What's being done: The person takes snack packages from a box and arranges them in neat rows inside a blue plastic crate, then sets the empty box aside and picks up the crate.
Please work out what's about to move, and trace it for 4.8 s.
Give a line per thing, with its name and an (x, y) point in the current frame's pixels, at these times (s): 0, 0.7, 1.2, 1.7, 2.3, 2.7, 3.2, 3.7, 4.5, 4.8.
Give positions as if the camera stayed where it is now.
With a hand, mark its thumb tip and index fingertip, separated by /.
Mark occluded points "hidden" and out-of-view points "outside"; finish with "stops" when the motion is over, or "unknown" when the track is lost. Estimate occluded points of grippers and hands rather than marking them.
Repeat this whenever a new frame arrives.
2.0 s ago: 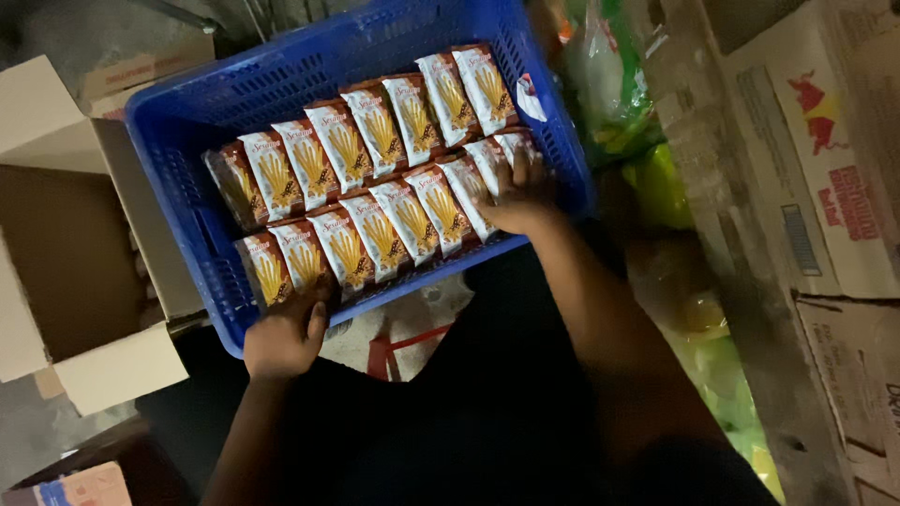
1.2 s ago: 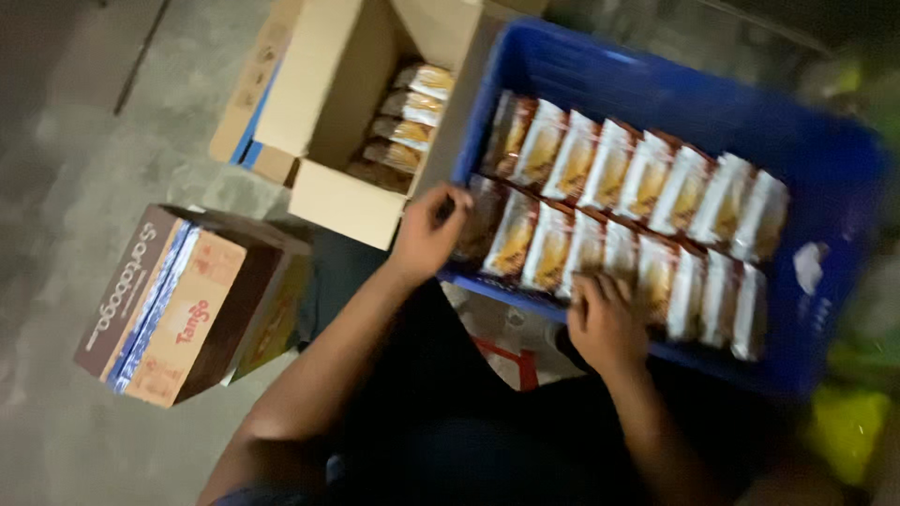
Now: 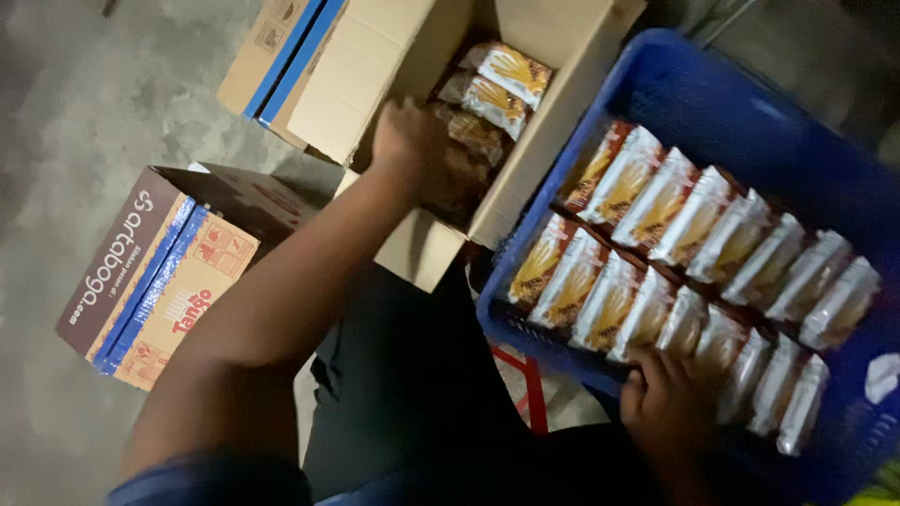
white and brown snack package: (447, 186) (624, 413) (665, 387) (628, 187) (608, 161) (596, 163) stops
left hand: (437, 181)/(432, 151) (571, 341)/(560, 312) (596, 335)/(585, 311) (566, 301)/(552, 292) (562, 297)/(552, 293) (566, 299)/(554, 299) (499, 294)/(503, 297) (450, 121)/(453, 136) (459, 170)/(437, 148) (439, 157)/(432, 143)
right hand: (637, 390)/(630, 363) (686, 424)/(696, 401) (680, 418)/(680, 393) (619, 225)/(638, 210) (580, 194)/(610, 158) (572, 278)/(583, 231) (602, 371)/(601, 365) (601, 367)/(591, 358) (610, 371)/(596, 355) (601, 360)/(591, 355)

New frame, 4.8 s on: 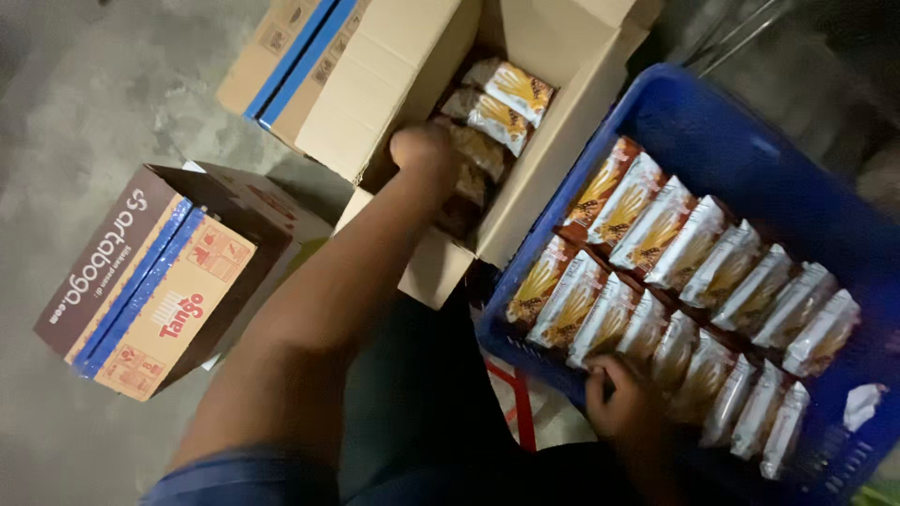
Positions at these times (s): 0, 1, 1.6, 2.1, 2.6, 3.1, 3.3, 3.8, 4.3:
white and brown snack package: (461, 176) (583, 366) (692, 303) (625, 194) (642, 201) (627, 200) stops
left hand: (447, 169)/(439, 154) (568, 359)/(560, 355) (583, 329)/(564, 305) (577, 321)/(553, 305) (575, 315)/(554, 300) (574, 316)/(555, 305) (570, 319)/(555, 315) (476, 166)/(475, 163) (442, 180)/(430, 170)
right hand: (599, 378)/(589, 373) (636, 453)/(634, 408) (691, 358)/(686, 362) (615, 231)/(625, 236) (613, 226)/(648, 195) (605, 301)/(615, 286) (576, 366)/(578, 364) (568, 367)/(569, 358) (570, 368)/(566, 355)

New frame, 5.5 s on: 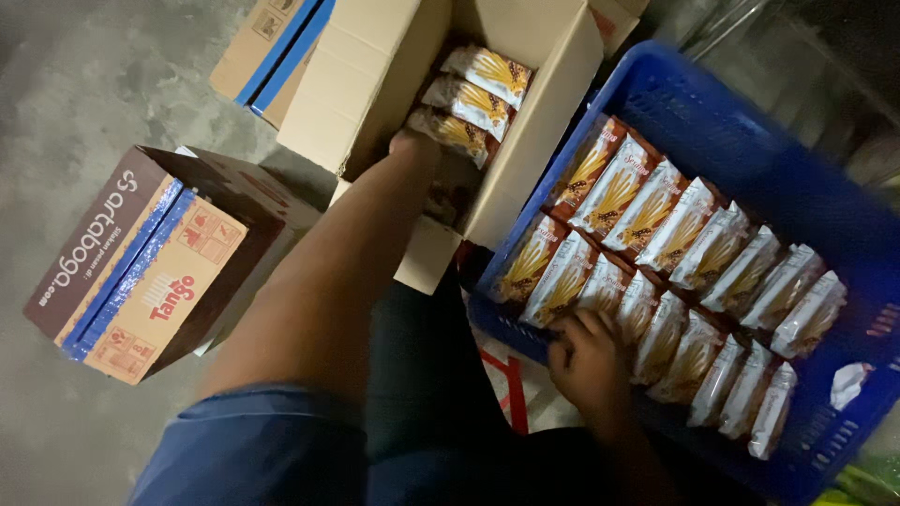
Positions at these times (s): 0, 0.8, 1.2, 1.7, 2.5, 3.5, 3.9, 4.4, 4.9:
white and brown snack package: (442, 202) (457, 107) (514, 378) (626, 379) (673, 302) (654, 209) stops
left hand: (435, 144)/(430, 158) (411, 124)/(413, 118) (500, 336)/(508, 320) (610, 355)/(610, 357) (573, 294)/(562, 294) (561, 276)/(544, 277) (556, 277)/(541, 273) (551, 263)/(539, 265) (427, 90)/(449, 101)
right hand: (561, 346)/(554, 336) (576, 358)/(570, 355) (637, 380)/(632, 350) (648, 444)/(646, 411) (727, 386)/(704, 368) (632, 235)/(686, 201) (629, 253)/(665, 223) (562, 351)/(558, 359) (556, 346)/(551, 340)

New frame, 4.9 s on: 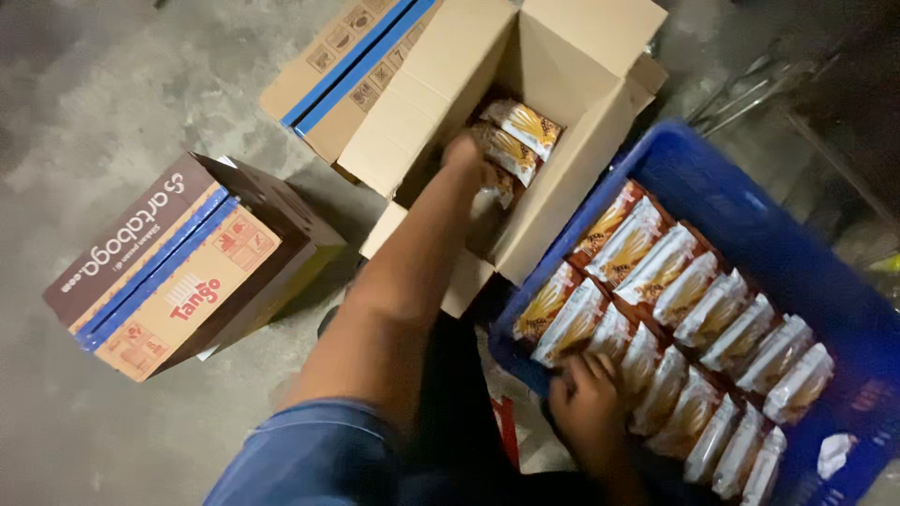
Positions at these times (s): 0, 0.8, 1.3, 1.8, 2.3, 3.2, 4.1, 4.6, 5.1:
white and brown snack package: (492, 180) (494, 170) (541, 254) (633, 411) (744, 353) (699, 288) stops
left hand: (466, 134)/(483, 145) (492, 155)/(487, 164) (510, 251)/(488, 202) (638, 428)/(640, 382) (585, 361)/(574, 350) (574, 349)/(567, 343) (537, 210)/(535, 214) (512, 145)/(504, 161) (518, 153)/(511, 171)
right hand: (565, 381)/(560, 376) (567, 382)/(556, 368) (593, 370)/(586, 371) (651, 448)/(658, 416) (756, 404)/(777, 388) (671, 298)/(711, 272) (599, 398)/(592, 395) unknown

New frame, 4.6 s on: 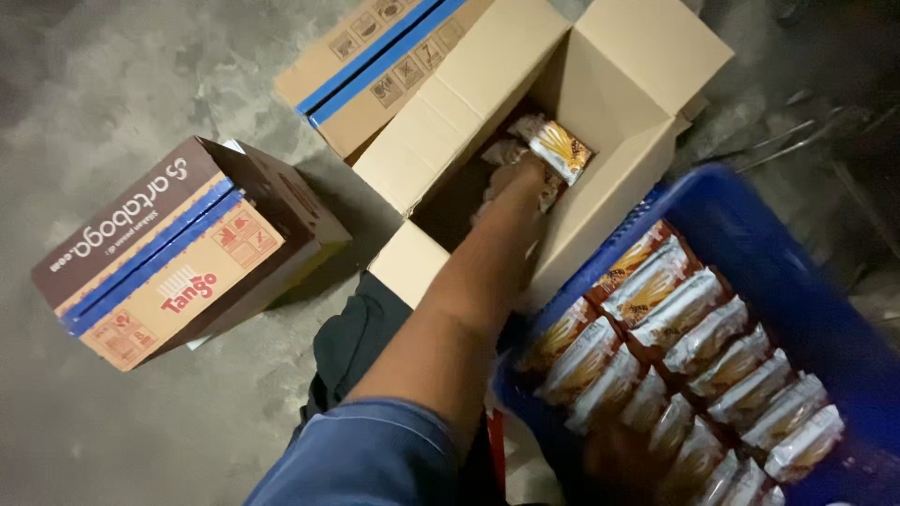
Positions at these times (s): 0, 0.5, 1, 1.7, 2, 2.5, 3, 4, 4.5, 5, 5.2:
white and brown snack package: (537, 169) (536, 163) (547, 188) outside outside (765, 387) (754, 383) (736, 362) stops
white and brown snack package: (555, 146) (555, 146) (555, 146) (555, 146) (555, 146) (555, 146) (555, 146) (555, 146) (555, 144) (555, 131) (582, 152)
left hand: (533, 168)/(521, 182) (538, 177)/(527, 193) (541, 204)/(529, 187) outside/(624, 471) (602, 428)/(590, 408) (595, 411)/(571, 402) (594, 412)/(571, 403) (540, 155)/(542, 170) (548, 174)/(539, 168) (554, 124)/(556, 147) (569, 184)/(553, 193)

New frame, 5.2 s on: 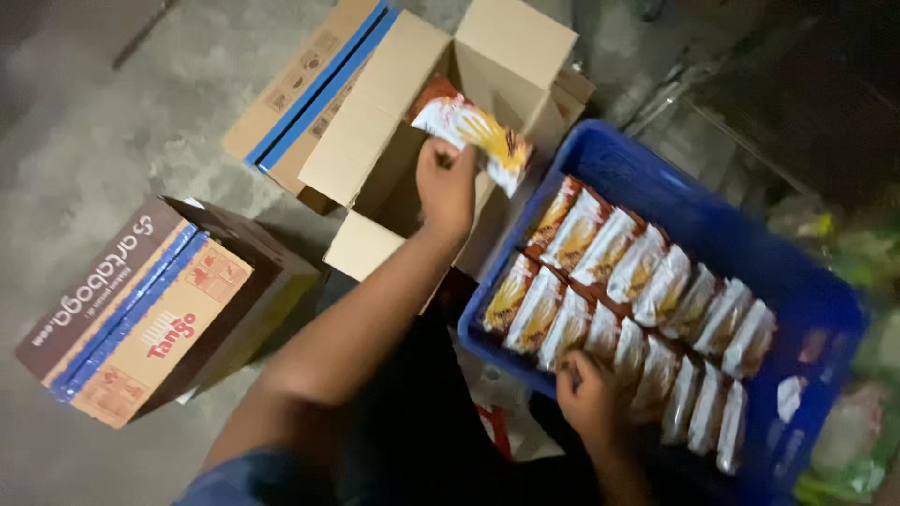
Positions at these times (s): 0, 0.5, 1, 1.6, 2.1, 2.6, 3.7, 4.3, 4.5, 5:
white and brown snack package: (472, 132) (582, 360) (629, 409) (703, 312) (702, 308) (694, 304) stops
plain cardboard box with flaps: (447, 152) (447, 152) (447, 152) (447, 152) (447, 152) (447, 152) (437, 144) (427, 144) (428, 138) (401, 147)
left hand: (469, 157)/(457, 167) (585, 383)/(571, 336) (576, 332)/(568, 335) (549, 354)/(534, 348) (549, 350)/(532, 353) (546, 349)/(531, 344) (372, 254)/(361, 225) (384, 251)/(366, 216) (377, 245)/(355, 208) (364, 239)/(348, 211)
right hand: (569, 374)/(563, 373) (595, 397)/(604, 372) (647, 453)/(655, 432) (722, 330)/(725, 329) (673, 312)/(719, 303) (640, 343)/(663, 324) (575, 386)/(565, 374) (526, 197)/(541, 161) (502, 136)/(542, 99) (474, 138)/(468, 121)

